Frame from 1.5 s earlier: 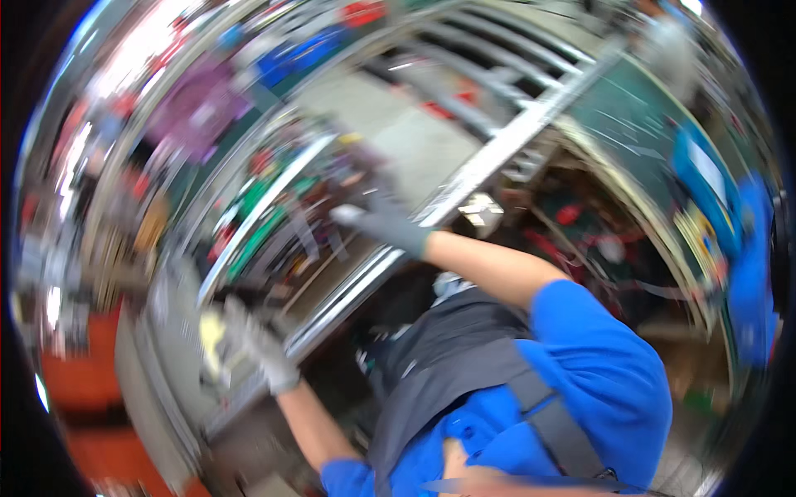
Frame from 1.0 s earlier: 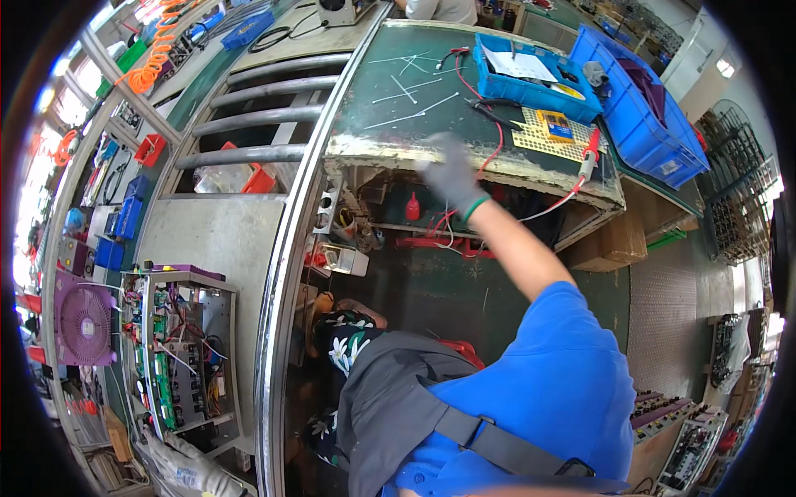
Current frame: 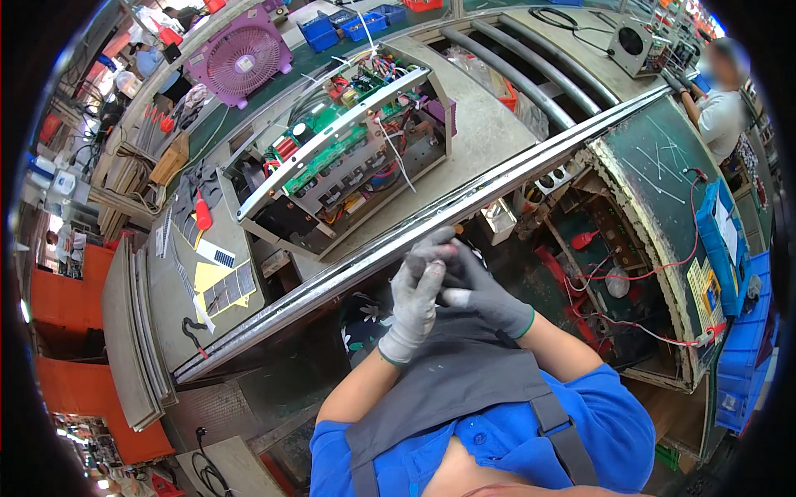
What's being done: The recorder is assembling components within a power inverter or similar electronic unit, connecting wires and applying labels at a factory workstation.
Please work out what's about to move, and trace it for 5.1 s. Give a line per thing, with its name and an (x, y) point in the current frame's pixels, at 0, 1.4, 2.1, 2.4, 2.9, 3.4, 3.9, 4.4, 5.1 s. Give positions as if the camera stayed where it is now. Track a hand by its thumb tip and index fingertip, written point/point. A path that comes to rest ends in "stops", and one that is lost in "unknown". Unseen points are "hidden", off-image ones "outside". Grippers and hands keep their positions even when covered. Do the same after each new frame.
black-handled wire cutters: (445, 258) (426, 159) (451, 139) (450, 71) (427, 94) (397, 93) (413, 35) (401, 33) (413, 46)
white cable tie offcuts: hidden hidden hidden hidden hidden (401, 161) (343, 104) (356, 28) (322, 29)
left hand: (445, 265)/(446, 236) (393, 171)/(387, 158) (397, 167)/(395, 160) (363, 149)/(361, 136) (364, 165)/(359, 172) (387, 141)/(403, 149) (339, 71)/(350, 70) (359, 36)/(370, 40) (330, 37)/(335, 44)
right hand: (451, 291)/(440, 241) (434, 192)/(428, 171) (449, 178)/(451, 145) (458, 115)/(458, 66) (449, 116)/(419, 90) (428, 98)/(401, 87) (452, 61)/(427, 33) (441, 59)/(412, 39) (439, 74)/(426, 63)

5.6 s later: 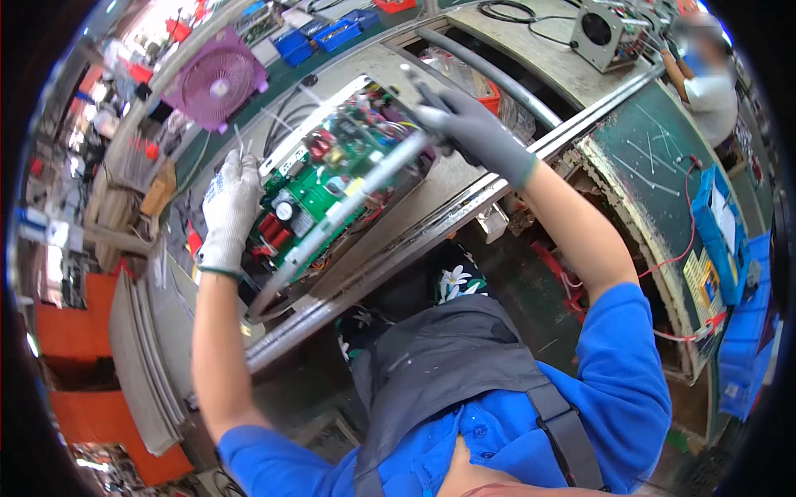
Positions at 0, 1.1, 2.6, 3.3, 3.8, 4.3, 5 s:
open inverter unit with power cord: (336, 186) (315, 263) (323, 256) stops
black-handled wire cutters: (427, 94) (469, 264) (342, 200) (338, 206) (326, 204) (260, 231) (291, 185)
white cable tie offcuts: (240, 140) hidden hidden hidden hidden (201, 248) hidden
left hand: (249, 164)/(239, 152) (296, 327)/(294, 309) (292, 199)/(298, 202) (306, 191)/(316, 198) (288, 189)/(301, 196) (209, 251)/(218, 245) (228, 360)/(223, 345)
right hand: (414, 115)/(423, 126) (472, 280)/(459, 237) (371, 202)/(363, 183) (367, 213)/(365, 194) (350, 208)/(349, 196) (278, 230)/(260, 216) (306, 206)/(287, 181)

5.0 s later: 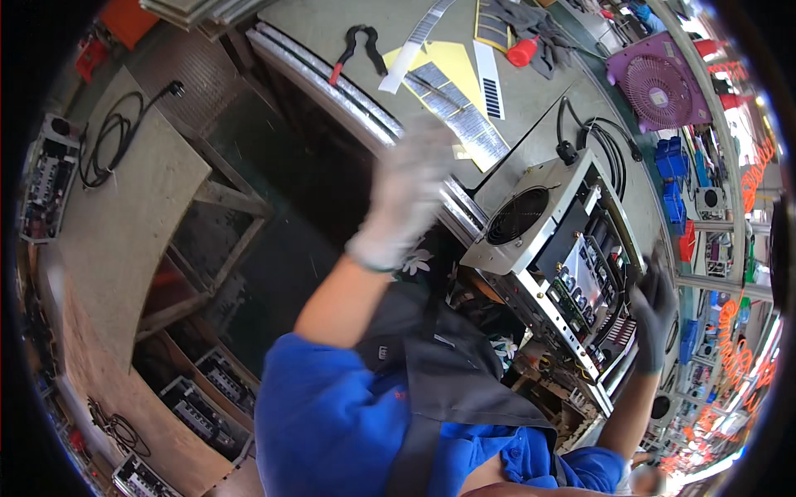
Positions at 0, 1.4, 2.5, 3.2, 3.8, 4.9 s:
open inverter unit with power cord: (562, 273) (568, 263) (659, 348) (626, 329) (615, 307) (615, 307)
black-handled wire cutters: (649, 273) hidden hidden hidden hidden (570, 481)
black pliers with red handle tip: (358, 50) (358, 50) (358, 50) (358, 50) (358, 50) (473, 344)
left hand: (434, 147)/(446, 130) (438, 216)/(418, 192) (654, 343)/(695, 290) (614, 338)/(621, 332) (475, 274)/(486, 251) (557, 413)/(576, 426)
right hand: (634, 290)/(645, 257) (643, 289)/(628, 265) (604, 371)/(616, 365) (554, 381)/(567, 371) (533, 368)/(533, 354) (550, 466)/(551, 437)

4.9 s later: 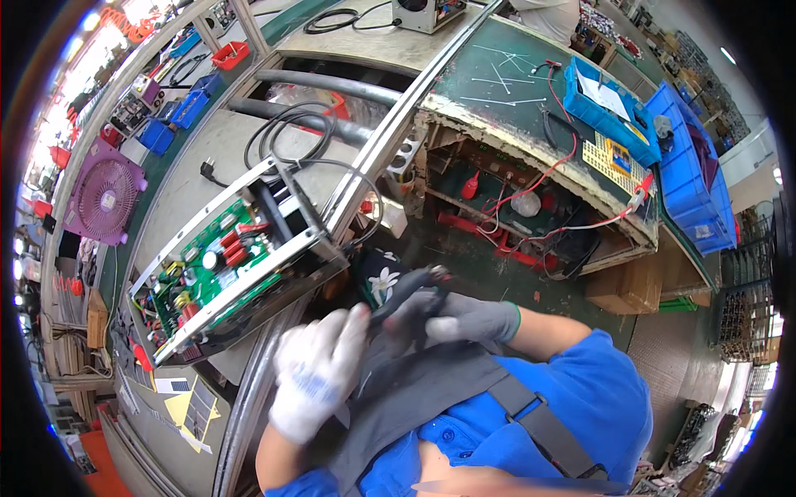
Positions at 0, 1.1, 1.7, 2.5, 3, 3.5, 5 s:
open inverter unit with power cord: (234, 271) (249, 261) (245, 265) (239, 270) stops
black pliers with red handle tip: (400, 296) (353, 266) (353, 263) (359, 263) (364, 270) (358, 265) (372, 293)
left hand: (346, 342)/(356, 310) (315, 212)/(291, 161) stops
right hand: (429, 331)/(391, 326) (358, 270)/(354, 261) (350, 245)/(349, 231) (349, 262)/(349, 244) (362, 283)/(355, 270) (363, 271)/(357, 252) (365, 293)/(382, 303)

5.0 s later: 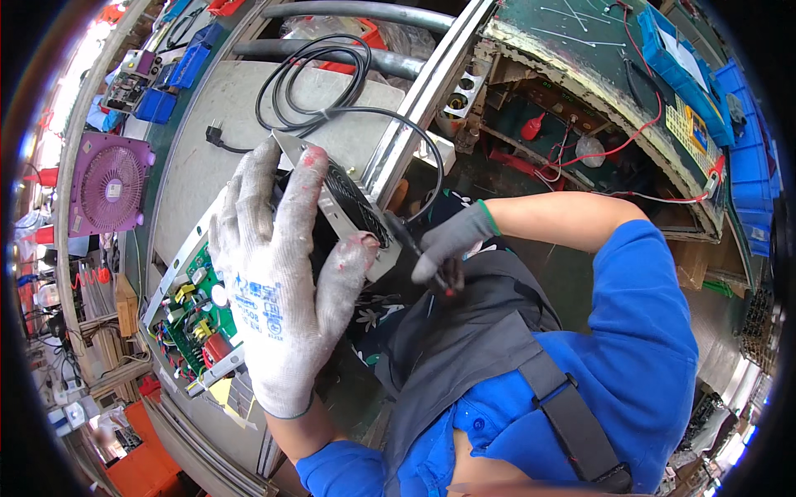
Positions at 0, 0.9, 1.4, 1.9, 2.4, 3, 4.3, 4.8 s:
open inverter unit with power cord: (261, 273) (263, 277) (274, 275) (261, 252) stops
black pliers with red handle tip: (415, 248) (404, 236) (410, 235) (521, 220) (260, 403) (225, 413) (230, 422) (230, 422)
metal tweezers: hidden hidden hidden (238, 389) (238, 389) (238, 389) (254, 380) (251, 369)
left hand: (355, 231)/(308, 152) (347, 232)/(311, 158) (351, 232)/(317, 156) (462, 326)/(420, 294) (271, 394)/(274, 394) (225, 411)/(221, 414) (263, 382)/(247, 377) (263, 381)/(249, 376)
right hand: (418, 278)/(436, 284) (420, 272)/(428, 265) (423, 249)/(434, 243) (531, 242)/(512, 215) (444, 311)/(432, 291) (420, 324)/(410, 312) (259, 374)/(256, 364) (260, 367)/(260, 361)

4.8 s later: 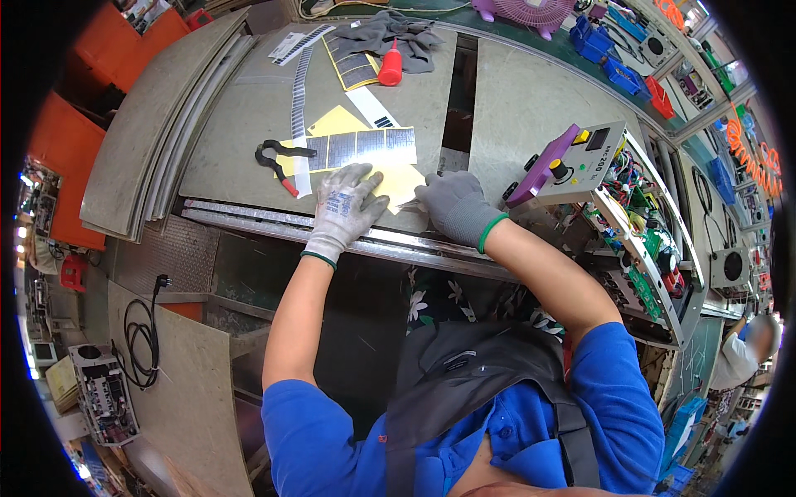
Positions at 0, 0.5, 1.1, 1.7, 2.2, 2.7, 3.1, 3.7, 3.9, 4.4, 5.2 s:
metal tweezers: (423, 190) (414, 210) (647, 153) (551, 171) (443, 199) (318, 142) (315, 138) (355, 37) (484, 7) outside (677, 64)
sheet of silver labels: (361, 149) (361, 149) (361, 149) (361, 149) (371, 182) (369, 190) stops
small white barcode label: hidden hidden hidden hidden hidden (308, 138) (306, 137) (417, 36) (464, 7) outside hidden
left hand: (382, 201)/(376, 177) (383, 195)/(379, 171) (611, 101)/(609, 106) (630, 123)/(616, 106) (360, 203)/(351, 177) (340, 187)/(316, 163) (340, 187)/(318, 164) (345, 183)/(326, 159) (328, 193)/(310, 170) (326, 197)/(309, 174) (329, 191)/(310, 172)
right hand: (429, 203)/(430, 200) (427, 217)/(428, 209) (647, 157)/(650, 156) (714, 159)/(709, 146) (458, 214)/(451, 201) (328, 154)/(334, 146) (327, 150)/(332, 145) (363, 51)/(361, 43) (501, 11)/(498, 7) outside (699, 101)/(705, 92)

